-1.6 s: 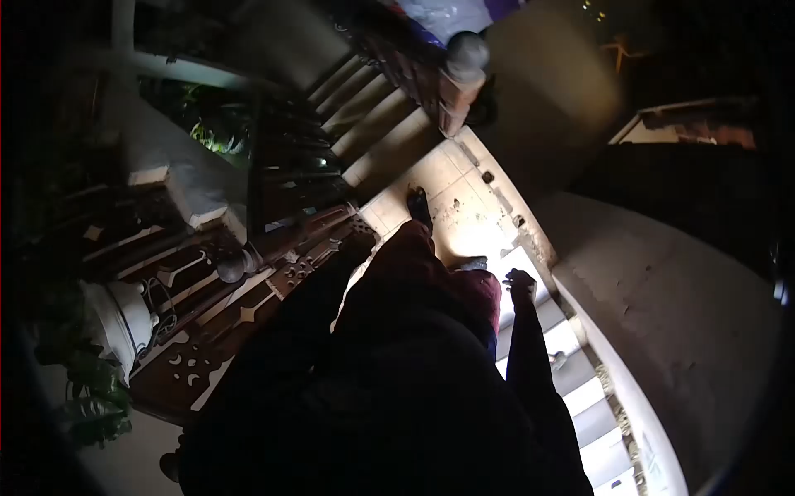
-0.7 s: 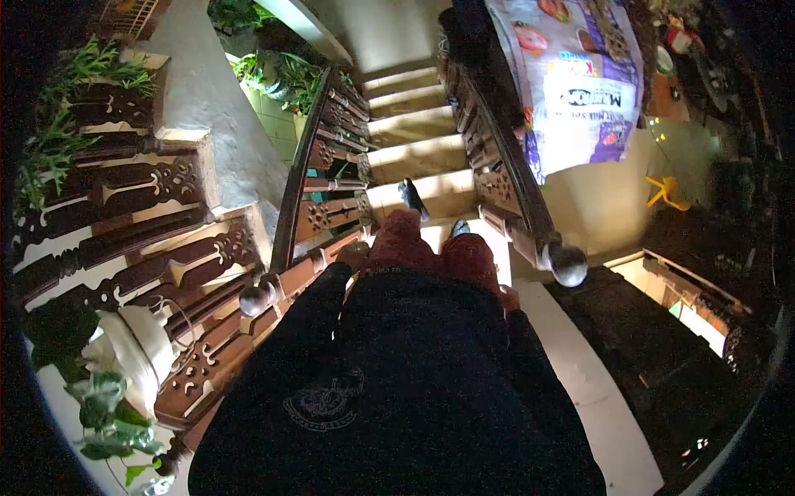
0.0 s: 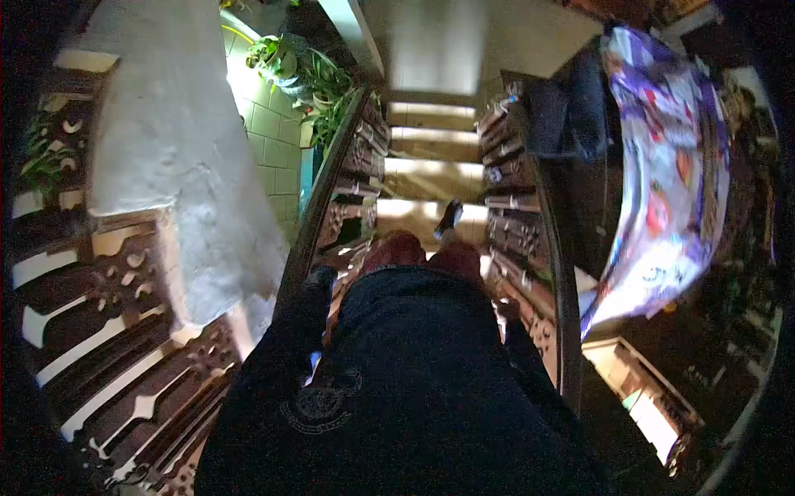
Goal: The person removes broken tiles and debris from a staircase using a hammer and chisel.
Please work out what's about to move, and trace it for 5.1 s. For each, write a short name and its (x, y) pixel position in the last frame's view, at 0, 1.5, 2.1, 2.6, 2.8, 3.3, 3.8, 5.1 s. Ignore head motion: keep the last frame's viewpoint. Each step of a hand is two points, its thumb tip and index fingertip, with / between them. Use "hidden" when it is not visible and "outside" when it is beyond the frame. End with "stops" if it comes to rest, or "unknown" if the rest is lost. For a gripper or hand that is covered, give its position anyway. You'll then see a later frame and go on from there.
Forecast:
left hand: (353, 255)/(352, 256) (405, 83)/(405, 85) (417, 47)/(417, 49) (466, 11)/(467, 14) (485, 8)/(484, 11) (545, 27)/(542, 28) (591, 62)/(589, 61) (650, 263)/(649, 262)
right hand: (492, 295)/(493, 292) (472, 112)/(473, 115) (476, 85)/(475, 89) (499, 64)/(498, 66) (510, 70)/(508, 72) (521, 74)/(518, 74) (586, 109)/(583, 108) (622, 249)/(621, 246)

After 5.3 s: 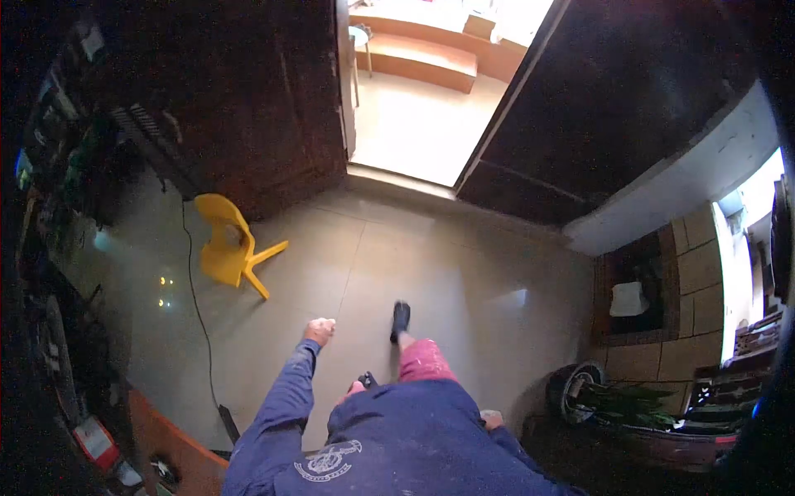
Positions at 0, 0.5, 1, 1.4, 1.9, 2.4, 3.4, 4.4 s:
left hand: (333, 327)/(332, 330) (349, 270)/(348, 274) (337, 185)/(338, 187) (362, 166)/(359, 169) (396, 107)/(393, 110) (456, 46)/(455, 47) (535, 41)/(535, 41) (559, 58)/(558, 60)
right hand: (477, 412)/(476, 415) (504, 234)/(501, 238) (455, 275)/(452, 279) (476, 187)/(474, 191) (449, 151)/(450, 160) (484, 98)/(483, 104) (572, 72)/(570, 75) (611, 80)/(611, 81)

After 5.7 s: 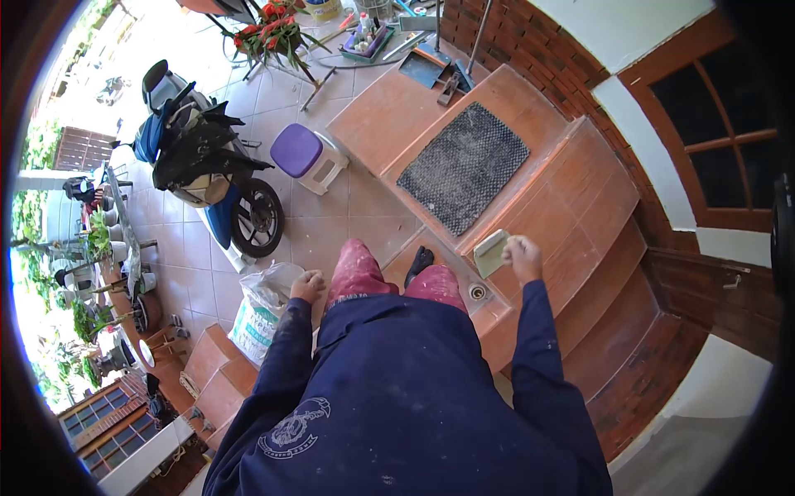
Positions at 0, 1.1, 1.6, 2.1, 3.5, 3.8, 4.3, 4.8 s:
left hand: (320, 275)/(323, 275) (315, 49)/(317, 55) (333, 35)/(334, 41) (330, 19)/(329, 24) outside outside outside outside
right hand: (510, 242)/(507, 246) outside (432, 27)/(431, 31) (413, 21)/(412, 25) (395, 10)/(396, 14) outside outside outside

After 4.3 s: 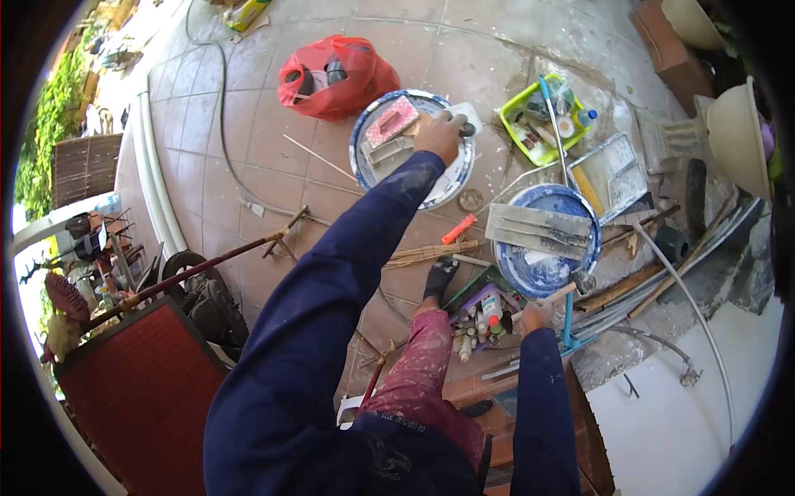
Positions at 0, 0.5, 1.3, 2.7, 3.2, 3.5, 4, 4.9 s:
wooden-handled rubber mallet: (568, 288) (579, 292) (587, 466) outside outside outside outside outside
wide-bladed metal scraper: (435, 130) (450, 238) (550, 432) (552, 460) (526, 470) (522, 479) outside outside
left hand: (458, 138)/(462, 122) (405, 219)/(419, 215) (554, 453)/(556, 445) (542, 490)/(542, 484) outside outside outside outside
right hand: (529, 300)/(540, 299) (561, 307)/(564, 310) (548, 470)/(557, 456) outside outside outside outside outside

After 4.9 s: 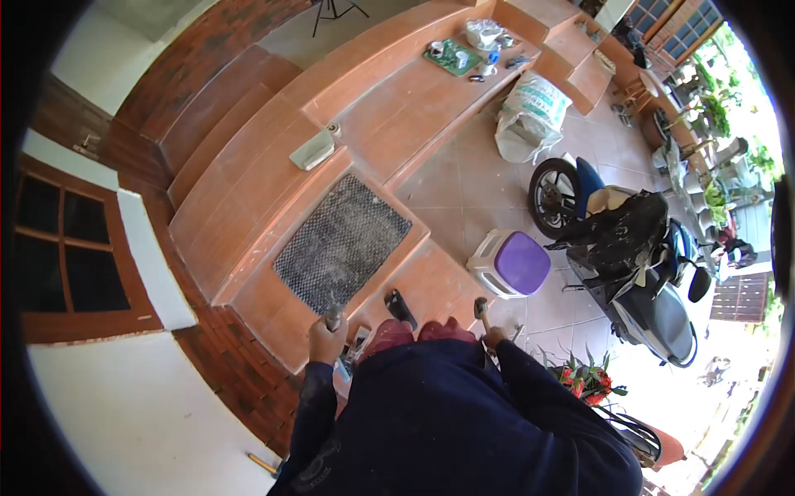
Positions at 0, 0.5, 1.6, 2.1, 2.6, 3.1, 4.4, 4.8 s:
wooden-handled rubber mallet: (484, 316) (488, 289) (465, 117) (430, 47) outside outside outside outside
wide-bladed metal scraper: (334, 322) (334, 254) (303, 66) (307, 30) outside outside outside outside
left hand: (342, 319)/(339, 321) (346, 259)/(339, 265) (313, 67)/(307, 71) (314, 31)/(311, 35) (321, 2)/(311, 9) outside outside outside
right hand: (483, 335)/(486, 340) (483, 308)/(488, 311) (462, 130)/(467, 136) (425, 52)/(428, 58) (422, 2)/(423, 4) outside outside outside

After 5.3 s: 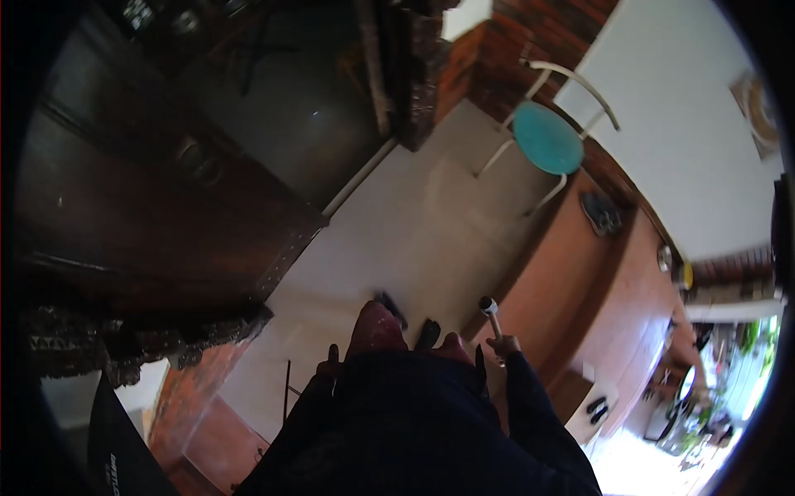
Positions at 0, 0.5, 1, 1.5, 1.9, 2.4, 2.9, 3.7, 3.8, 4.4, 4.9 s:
wooden-handled rubber mallet: (493, 316) (432, 175) (356, 98) (339, 89) (303, 80) (228, 89) (214, 87) (181, 82) (178, 79) (151, 86) (125, 114)
wide-bladed metal scraper: (333, 358) (315, 259) (305, 240) (285, 150) (256, 143) (263, 142) (122, 113) (105, 81) (104, 83) (108, 113) (98, 140)
left hand: (342, 352)/(341, 367) (326, 254)/(325, 263) (306, 224)/(317, 236) (291, 143)/(290, 151) (261, 136)/(255, 145) (265, 133)/(258, 148) (125, 104)/(127, 107) (106, 78)/(108, 75) (105, 79)/(107, 77) (109, 109)/(110, 112) (98, 138)/(98, 141)
right hand: (486, 348)/(493, 349) (437, 195)/(447, 200) (365, 105)/(374, 106) (349, 98)/(349, 97) (314, 84)/(317, 84) (240, 83)/(242, 79) (220, 87)/(223, 83) (180, 86)/(184, 82) (177, 85)/(180, 82) (155, 84)/(156, 82) (126, 115)/(126, 114)

